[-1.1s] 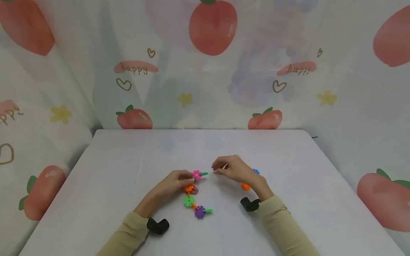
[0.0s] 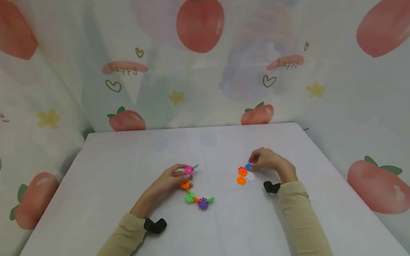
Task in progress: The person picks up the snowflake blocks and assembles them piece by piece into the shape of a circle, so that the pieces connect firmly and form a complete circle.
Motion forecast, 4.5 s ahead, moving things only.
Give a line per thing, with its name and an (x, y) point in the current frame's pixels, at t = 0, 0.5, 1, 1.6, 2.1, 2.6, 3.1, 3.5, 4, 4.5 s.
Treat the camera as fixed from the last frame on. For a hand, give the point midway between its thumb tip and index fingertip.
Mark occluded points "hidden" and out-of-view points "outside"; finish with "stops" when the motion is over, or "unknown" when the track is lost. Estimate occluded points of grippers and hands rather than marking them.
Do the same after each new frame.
dark green snowflake block: (195, 166) (195, 167) (194, 166) (195, 166) (196, 167) (196, 167) (195, 169) (191, 163) (182, 170) hidden
blue snowflake block: (249, 167) (244, 162) (227, 158) (209, 161) (203, 163) (201, 164) (200, 167) (195, 159) (185, 163) (183, 160)
left hand: (197, 171) (196, 171) (197, 170) (196, 169) (198, 170) (198, 171) (197, 172) (194, 169) (191, 170) (192, 163)
right hand: (257, 166) (252, 161) (235, 157) (217, 159) (212, 162) (211, 162) (209, 164) (212, 158) (239, 167) (248, 171)

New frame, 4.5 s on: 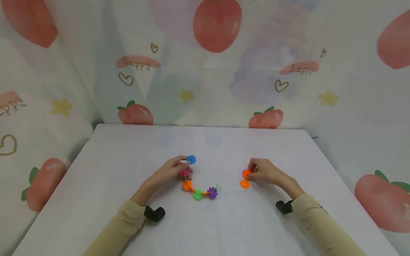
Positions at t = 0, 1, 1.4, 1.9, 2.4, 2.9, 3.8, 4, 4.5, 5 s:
blue snowflake block: (191, 159) (196, 167) (196, 166) (196, 165) (189, 163) (189, 167) stops
orange snowflake block: (246, 174) (212, 165) (205, 163) (203, 163) (195, 158) stops
orange snowflake block: (245, 184) (245, 184) (245, 184) (245, 184) (245, 184) (245, 184) (237, 181) (234, 177) (215, 162) (202, 157)
right hand: (254, 175) (220, 164) (213, 165) (211, 165) (236, 164) (252, 180) (245, 178) (242, 174) (223, 161) (211, 156)

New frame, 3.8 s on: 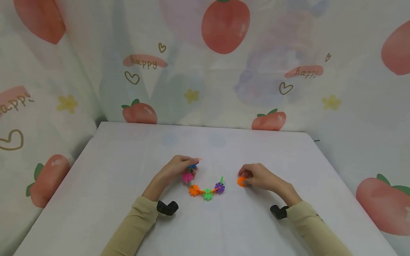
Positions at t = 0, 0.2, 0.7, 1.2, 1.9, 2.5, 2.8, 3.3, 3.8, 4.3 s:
orange snowflake block: (199, 160) (199, 160) (199, 160) (200, 161) (200, 163) (198, 162) hidden hidden hidden (196, 168)
orange snowflake block: (242, 181) (238, 178) (219, 162) (207, 157) (206, 161) (203, 157) (202, 157) (202, 159) (202, 159) (201, 162)
magenta snowflake block: (251, 174) (251, 174) (251, 174) (251, 174) (251, 174) (251, 174) (251, 174) (251, 174) (248, 171) (233, 165)
right hand: (249, 179) (246, 175) (228, 161) (215, 157) (213, 159) (238, 155) (249, 159) (256, 167) (255, 172) (240, 167)

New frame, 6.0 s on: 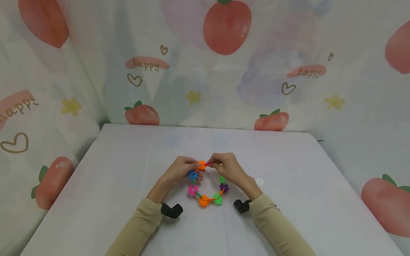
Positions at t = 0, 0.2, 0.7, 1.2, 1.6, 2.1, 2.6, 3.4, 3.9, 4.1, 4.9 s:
multicolored snowflake block chain: (204, 201) (205, 199) (211, 193) stops
magenta snowflake block: (209, 164) (206, 160) (204, 160) (203, 160) (202, 160) (202, 161) (202, 161) (202, 163) (202, 164) (202, 164) (199, 161)
white snowflake block: (259, 182) (259, 182) (259, 182) (259, 182) (259, 182) (249, 172) (231, 164) (209, 161) (208, 162) (206, 163) (204, 160)
right hand: (216, 165) (218, 163) (249, 169) (266, 180) (267, 183) (255, 174) (238, 165) (217, 160) (216, 159) (214, 160) (227, 173)

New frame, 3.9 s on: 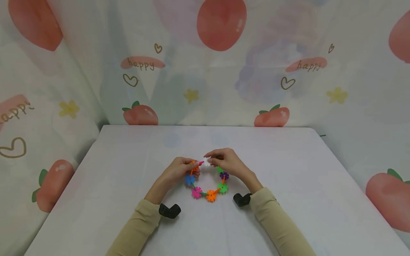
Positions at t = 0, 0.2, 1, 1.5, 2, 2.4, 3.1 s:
right hand: (214, 158) (212, 158) (226, 172) (220, 165) stops

